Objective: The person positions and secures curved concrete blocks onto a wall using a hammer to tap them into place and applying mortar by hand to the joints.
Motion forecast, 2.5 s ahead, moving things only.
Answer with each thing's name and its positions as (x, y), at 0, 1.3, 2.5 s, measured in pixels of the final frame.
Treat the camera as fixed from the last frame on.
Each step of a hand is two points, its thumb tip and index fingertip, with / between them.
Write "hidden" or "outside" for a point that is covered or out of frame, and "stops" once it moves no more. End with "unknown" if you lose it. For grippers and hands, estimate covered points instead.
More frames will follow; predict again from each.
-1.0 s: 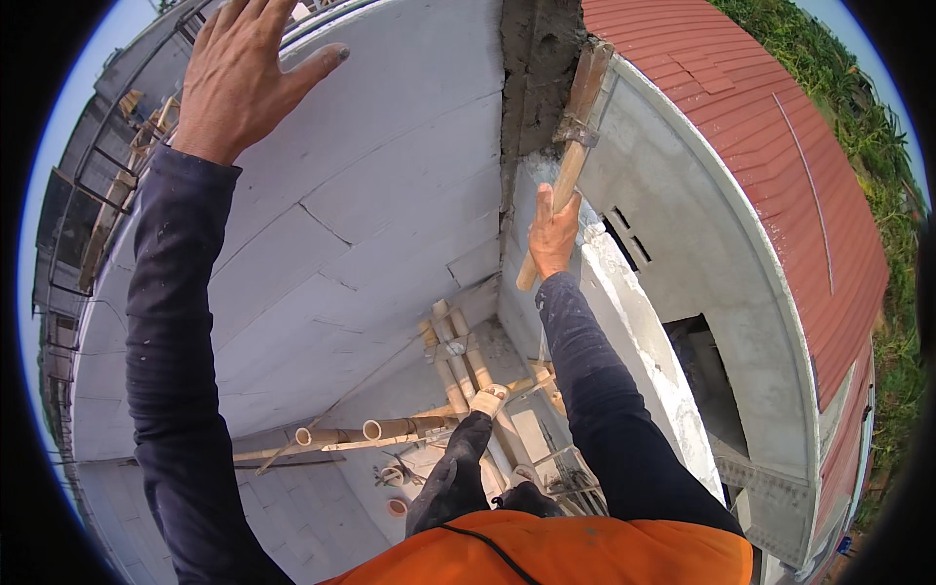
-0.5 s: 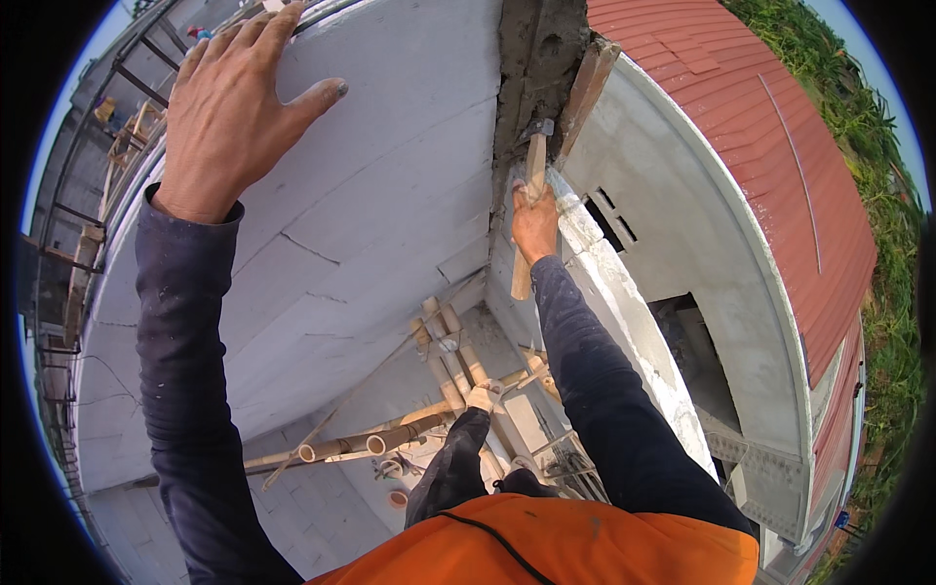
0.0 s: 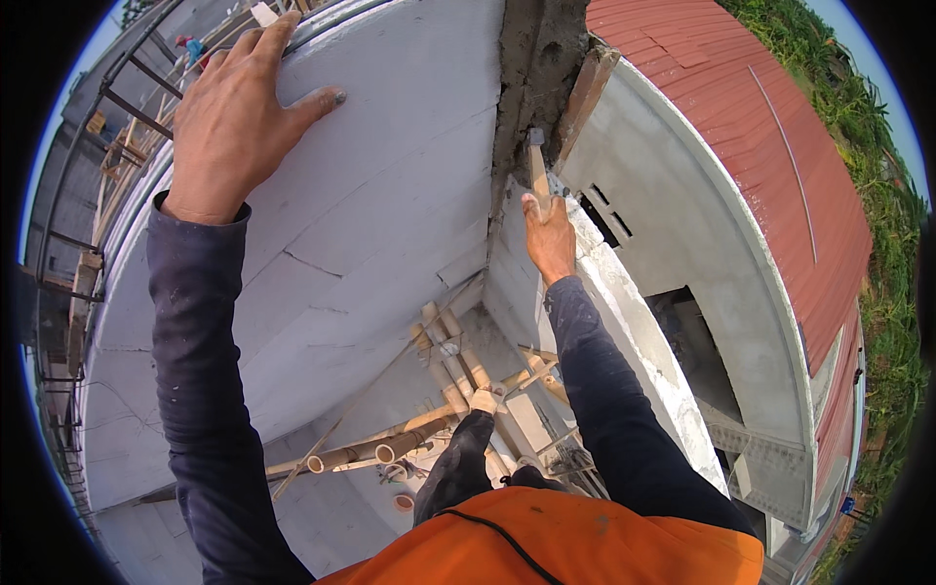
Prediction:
right hand: (527, 196)/(547, 201) (531, 185)/(547, 201) (547, 160)/(519, 184)

